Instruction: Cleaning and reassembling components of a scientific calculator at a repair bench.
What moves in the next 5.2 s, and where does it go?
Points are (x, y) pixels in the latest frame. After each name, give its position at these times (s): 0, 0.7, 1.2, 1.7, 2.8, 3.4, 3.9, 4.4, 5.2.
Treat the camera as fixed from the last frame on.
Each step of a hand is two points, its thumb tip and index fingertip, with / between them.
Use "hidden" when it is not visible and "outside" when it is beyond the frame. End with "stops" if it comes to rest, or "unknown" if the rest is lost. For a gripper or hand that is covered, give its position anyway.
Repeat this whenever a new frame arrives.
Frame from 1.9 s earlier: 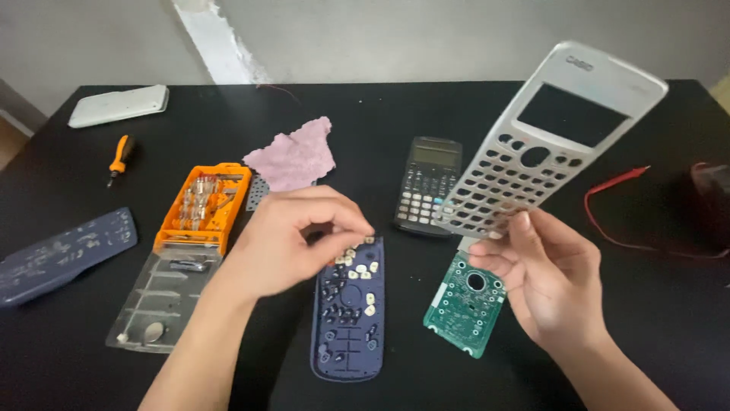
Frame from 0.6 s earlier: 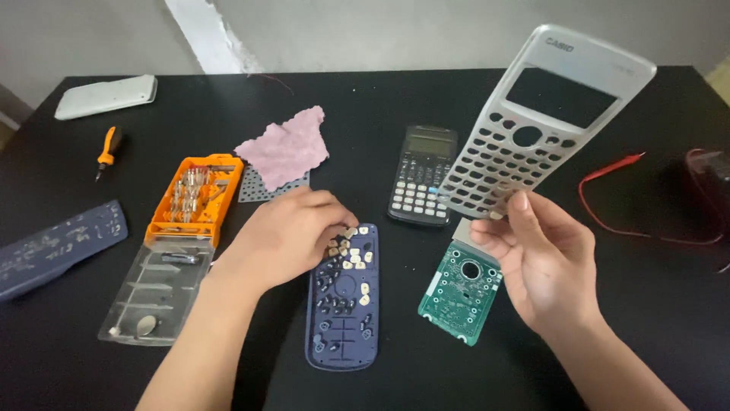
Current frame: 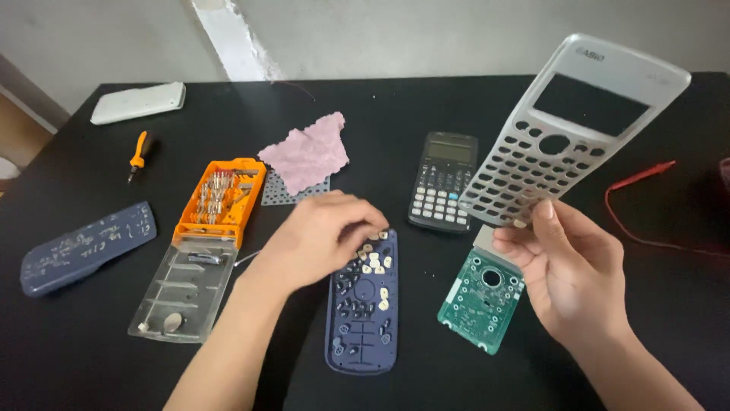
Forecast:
silver Casio calculator faceplate: (566, 135) (567, 130) (611, 123) (626, 124) (604, 125) (601, 121) (595, 132) (578, 144) (552, 155)
black scientific calculator: (444, 182) (444, 182) (451, 180) (459, 172) (443, 165) (443, 176) (439, 184) stops
blue calculator back cover holding loose keys: (363, 301) (363, 301) (363, 301) (363, 301) (363, 301) (363, 301) (363, 301) (363, 301) (431, 328)
left hand: (366, 234)/(378, 228) (371, 236)/(384, 220) (484, 207)/(419, 169) (501, 230)/(416, 129) (410, 117)/(403, 126) (441, 128)/(417, 157) (341, 209)/(347, 210) (362, 241)/(381, 235) (397, 257)/(412, 255)
right hand: (548, 213)/(521, 197) (551, 207)/(525, 197) (581, 201)/(557, 185) (592, 199)/(563, 182) (574, 202)/(550, 184) (567, 206)/(546, 178) (566, 207)/(545, 186) (559, 210)/(539, 191) (530, 231)/(502, 207)

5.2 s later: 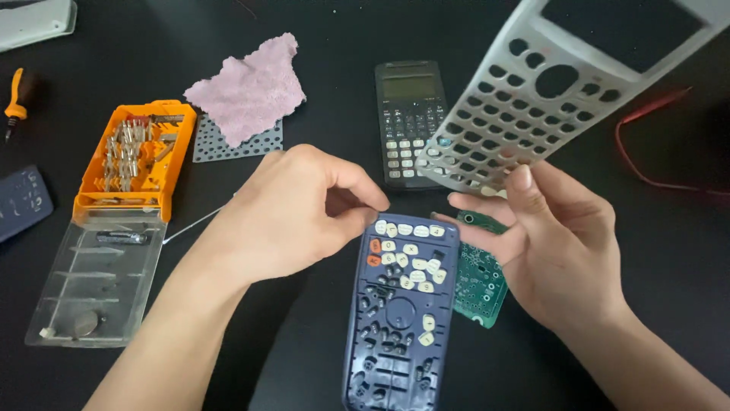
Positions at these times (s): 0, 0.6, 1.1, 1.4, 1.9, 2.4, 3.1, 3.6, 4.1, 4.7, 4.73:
silver Casio calculator faceplate: (561, 75) (536, 80) (548, 69) (555, 59) (558, 51) (505, 80) (443, 147) (465, 125) outside outside outside
blue calculator back cover holding loose keys: (399, 320) (378, 315) stops
small white calculator key: hidden hidden hidden (419, 269) (419, 303) hidden hidden (447, 225) hidden hidden hidden
left hand: (358, 219)/(377, 215) (360, 253)/(370, 256) (377, 286)/(372, 291) (410, 295)/(382, 277) (403, 309)/(420, 288) (378, 211)/(396, 185) (387, 239)/(419, 207) (412, 262)/(442, 164) (480, 97)/(511, 68) (490, 76)/(516, 33) (488, 75)/(513, 35)
right hand: (525, 180)/(490, 150) (518, 184)/(484, 151) (526, 174)/(499, 149) (530, 170)/(500, 135) (532, 164)/(504, 134) (503, 198)/(471, 170) (461, 229)/(433, 194) (474, 209)/(449, 197) (569, 97)/(522, 64) (596, 67)/(552, 47) (593, 68)/(555, 50)

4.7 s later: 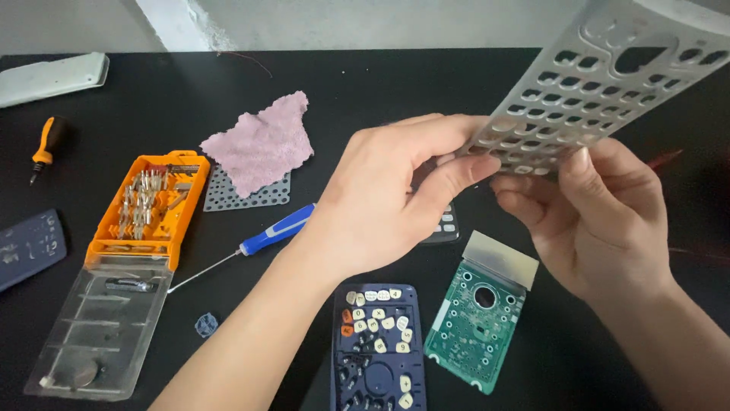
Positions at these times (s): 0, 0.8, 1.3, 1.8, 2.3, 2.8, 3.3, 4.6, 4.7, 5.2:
silver Casio calculator faceplate: (616, 72) (628, 45) (635, 6) outside (704, 18) (628, 16) outside (647, 275) (646, 272) (611, 281)
left hand: (484, 167)/(505, 135) (483, 170)/(503, 156) (495, 169)/(522, 147) (489, 156)/(529, 138) (501, 163)/(520, 129) (493, 180)/(473, 157) (493, 174)/(464, 149) (485, 220)/(506, 219) (486, 211)/(490, 214) (355, 282)/(370, 285)
right hand: (581, 157)/(545, 138) (570, 158)/(536, 145) (593, 161)/(555, 148) (581, 176)/(570, 139) (545, 204)/(533, 162) (538, 198)/(525, 148) (531, 190)/(533, 129) (584, 301)/(543, 187) (551, 284)/(541, 173) (502, 232)/(523, 183)

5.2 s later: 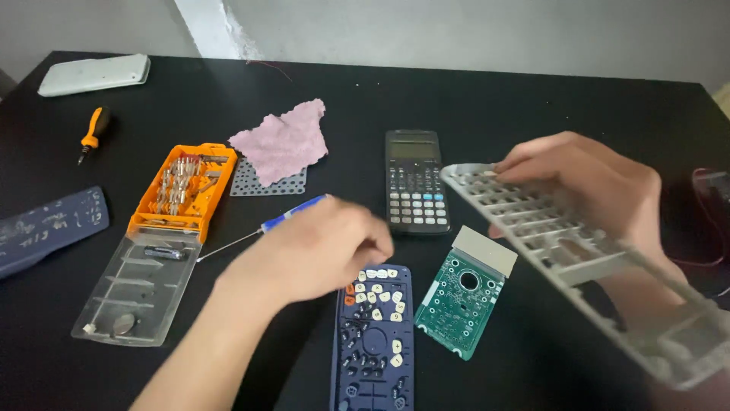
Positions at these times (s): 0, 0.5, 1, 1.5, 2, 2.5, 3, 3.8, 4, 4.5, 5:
silver Casio calculator faceplate: (576, 260) (540, 285) (522, 284) (526, 273) (541, 253) (557, 238) (603, 198) (562, 216) (564, 220) (582, 244) (611, 207)
black scientific calculator: (415, 182) (415, 182) (415, 182) (415, 182) (415, 182) (414, 180) (416, 151) (447, 145) (416, 148) (337, 128) (361, 146)
left hand: (366, 257)/(379, 261) (369, 279)/(366, 290) (377, 278)/(373, 285) (374, 259)/(371, 263) (379, 256)/(380, 262) (440, 198)/(374, 169) (441, 233)/(359, 117) (501, 295)/(318, 172) (483, 277)/(307, 164) (388, 221)/(268, 125) (397, 227)/(315, 121)
right hand: (491, 221)/(509, 180) (492, 212)/(485, 193) (484, 213)/(474, 180) (488, 204)/(485, 163) (514, 181)/(503, 145) (528, 171)/(520, 135) (600, 119)/(586, 109) (567, 132)/(545, 131) (564, 140)/(546, 139) (544, 194)/(538, 138) (566, 201)/(523, 155)

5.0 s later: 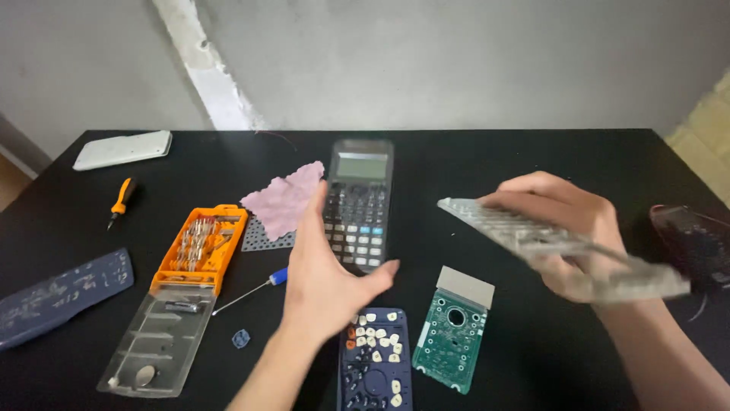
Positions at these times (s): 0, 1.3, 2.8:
silver Casio calculator faceplate: (559, 245) (500, 240) (531, 201)
black scientific calculator: (358, 205) (378, 226) (390, 249)
left hand: (392, 270)/(321, 186) (394, 275)/(407, 247) (376, 204)/(370, 195)
right hand: (523, 243)/(489, 206) (452, 267)/(445, 255) (513, 236)/(506, 225)

